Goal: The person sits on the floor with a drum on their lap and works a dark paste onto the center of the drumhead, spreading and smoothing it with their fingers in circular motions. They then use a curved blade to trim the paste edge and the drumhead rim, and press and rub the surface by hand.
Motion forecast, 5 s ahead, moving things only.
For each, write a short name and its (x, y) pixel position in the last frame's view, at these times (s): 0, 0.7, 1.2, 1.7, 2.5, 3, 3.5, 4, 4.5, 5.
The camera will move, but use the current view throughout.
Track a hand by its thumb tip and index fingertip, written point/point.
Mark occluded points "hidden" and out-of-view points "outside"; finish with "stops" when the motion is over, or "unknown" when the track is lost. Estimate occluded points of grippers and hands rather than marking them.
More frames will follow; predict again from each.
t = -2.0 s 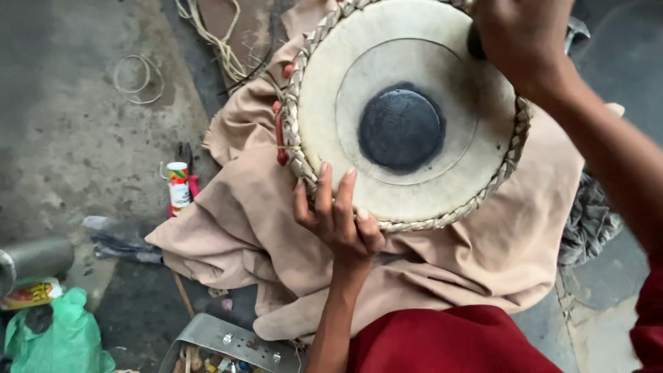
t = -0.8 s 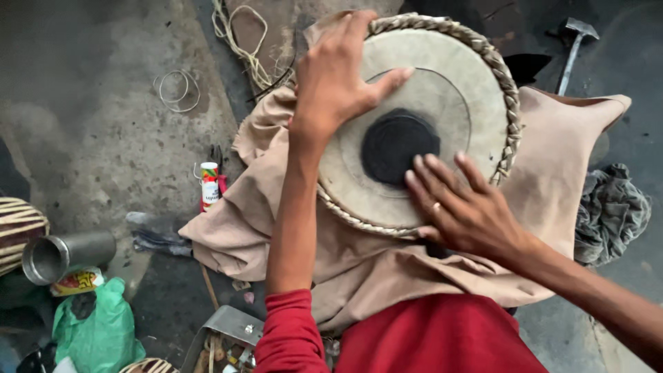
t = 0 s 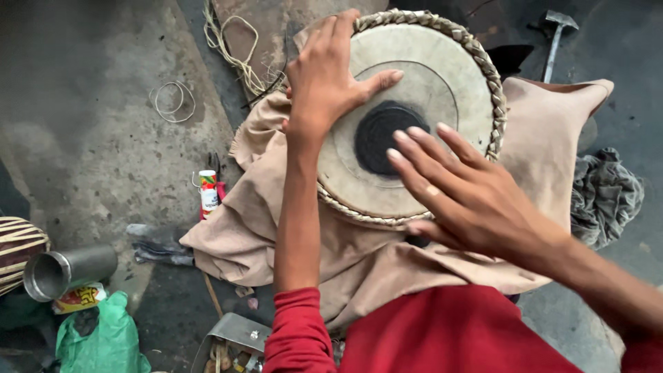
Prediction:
tabla drum with braided rim: (400, 118) (399, 116) (396, 116) (393, 118) (391, 115) (377, 112) (346, 106) (345, 116) (348, 117) (358, 119)
left hand: (399, 74)/(353, 13) (399, 70)/(353, 7) (398, 61)/(344, 7) (394, 80)/(340, 15) (388, 74)/(337, 16) (398, 111)/(370, 48) (384, 135)/(376, 73) (382, 146)/(372, 85) (386, 146)/(377, 84) (399, 148)/(390, 85)
right hand: (414, 223)/(407, 162) (406, 201)/(406, 140) (418, 211)/(405, 169) (409, 221)/(398, 160) (405, 206)/(397, 145) (470, 60)/(478, 31) (502, 36)/(510, 39) (461, 51)/(468, 30) (467, 30)/(474, 17) (422, 43)/(426, 13)

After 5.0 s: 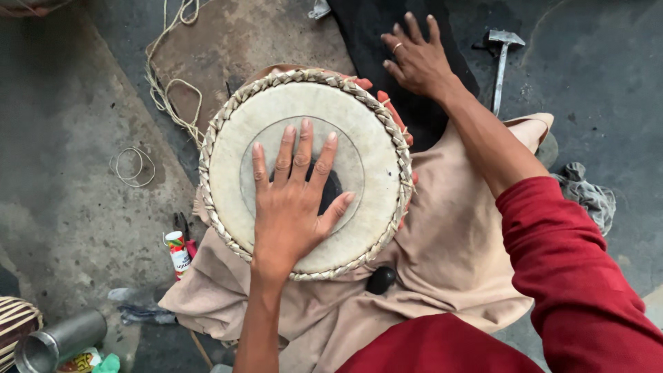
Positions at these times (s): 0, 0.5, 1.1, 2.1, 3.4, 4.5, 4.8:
tabla drum with braided rim: (306, 173) (305, 174) (304, 172) (311, 175) (308, 173) (314, 169) (327, 164)
lump of dark paste: (397, 43) (397, 43) (400, 43) (399, 49) (421, 41) (427, 22) (445, 13)
left hand: (352, 195)/(331, 136) (355, 196)/(334, 137) (353, 192)/(332, 132) (362, 197)/(340, 139) (356, 191)/(332, 134) (360, 187)/(337, 131) (276, 140)/(217, 101)
right hand: (378, 64)/(379, 32) (387, 81)/(394, 51) (417, 50)/(403, 33) (413, 57)/(393, 38) (427, 39)/(422, 22) (432, 23)/(441, 1) (456, 32)/(461, 14)

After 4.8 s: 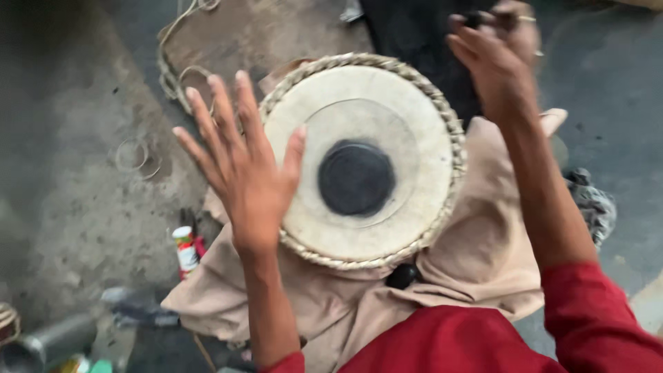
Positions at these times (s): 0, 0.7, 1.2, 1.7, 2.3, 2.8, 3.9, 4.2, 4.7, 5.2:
tabla drum with braided rim: (358, 161) (380, 146) (382, 143) (382, 142) (376, 144) (382, 142) (385, 142) stops
lump of dark paste: (471, 20) (364, 180) (373, 195) (391, 186) (373, 147) (381, 156) (380, 151) (383, 157) (385, 157) hidden
left hand: (306, 134)/(252, 90) (309, 122)/(272, 99) (314, 118)/(274, 96) (311, 119)/(272, 96) (306, 121)/(268, 97) (311, 120)/(274, 97) stops
right hand: (479, 39)/(485, 22) (403, 212)/(383, 201) (405, 197)/(381, 183) (405, 184)/(393, 174) (415, 184)/(403, 167) (414, 177)/(394, 151) (408, 182)/(397, 179) (420, 180)/(398, 166) (413, 189)/(387, 173) (411, 190)/(392, 179)

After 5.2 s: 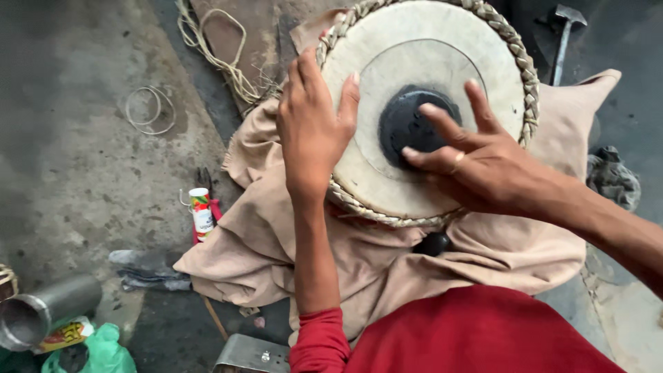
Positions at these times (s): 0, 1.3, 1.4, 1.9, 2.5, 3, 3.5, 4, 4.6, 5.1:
tabla drum with braided rim: (425, 110) (421, 109) (423, 108) (424, 109) (418, 111) (418, 111) (418, 116) (421, 112) (415, 110) (414, 101)
left hand: (352, 76)/(312, 50) (348, 78)/(310, 58) (349, 78)/(310, 57) (348, 78)/(308, 63) (341, 83)/(304, 62) (343, 81)/(306, 62) (345, 86)/(307, 66) (346, 83)/(308, 64) (341, 80)/(306, 63) (311, 155)/(283, 153)
right hand: (444, 159)/(428, 145) (445, 150)/(419, 136) (438, 155)/(412, 145) (446, 159)/(420, 148) (436, 154)/(416, 141) (435, 159)/(416, 143) (436, 167)/(423, 148) (447, 152)/(437, 127) (443, 131)/(435, 111) (497, 87)/(510, 51)

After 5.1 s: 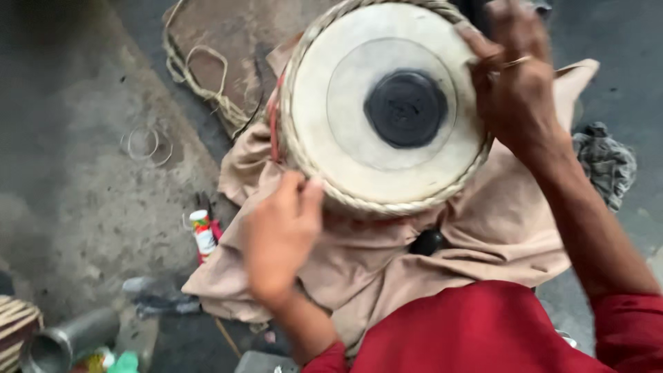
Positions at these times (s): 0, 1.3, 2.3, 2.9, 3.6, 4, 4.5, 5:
tabla drum with braided rim: (385, 104) (391, 127) (391, 123) (393, 123) (390, 123) (385, 123) (391, 113) (393, 136)
left hand: (295, 168)/(270, 168) (333, 78)/(310, 42) (333, 74)/(310, 35) (332, 74)/(310, 38) (329, 73)/(308, 36) (321, 72)/(304, 40) (290, 120)/(270, 123) (342, 78)/(329, 43)
right hand: (466, 81)/(467, 45) (435, 157)/(421, 143) (415, 150)/(398, 135) (407, 159)/(396, 151) (406, 158)/(391, 146) (452, 148)/(452, 133) (481, 57)/(475, 35) (432, 146)/(420, 127)

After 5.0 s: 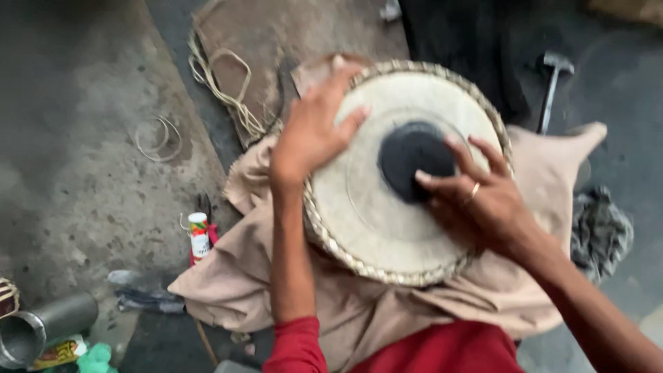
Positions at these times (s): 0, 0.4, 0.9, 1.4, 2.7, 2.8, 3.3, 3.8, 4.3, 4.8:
tabla drum with braided rim: (406, 171) (402, 171) (405, 167) (406, 167) (408, 166) (405, 165) (402, 166) (400, 150) (413, 169) (415, 177)
left hand: (365, 106)/(357, 70) (367, 102)/(359, 67) (365, 98)/(360, 67) (367, 96)/(359, 66) (363, 97)/(354, 63) (362, 97)/(354, 64) (359, 96)/(350, 64) (333, 84)/(331, 51) (367, 85)/(356, 59) (372, 103)/(363, 79)
right hand: (443, 186)/(434, 167) (437, 177)/(428, 161) (438, 154)/(427, 142) (426, 160)/(414, 147) (424, 156)/(410, 145) (434, 149)/(423, 136) (412, 168)/(403, 156) (485, 157)/(507, 134) (458, 178)/(445, 144) (426, 174)/(405, 156)

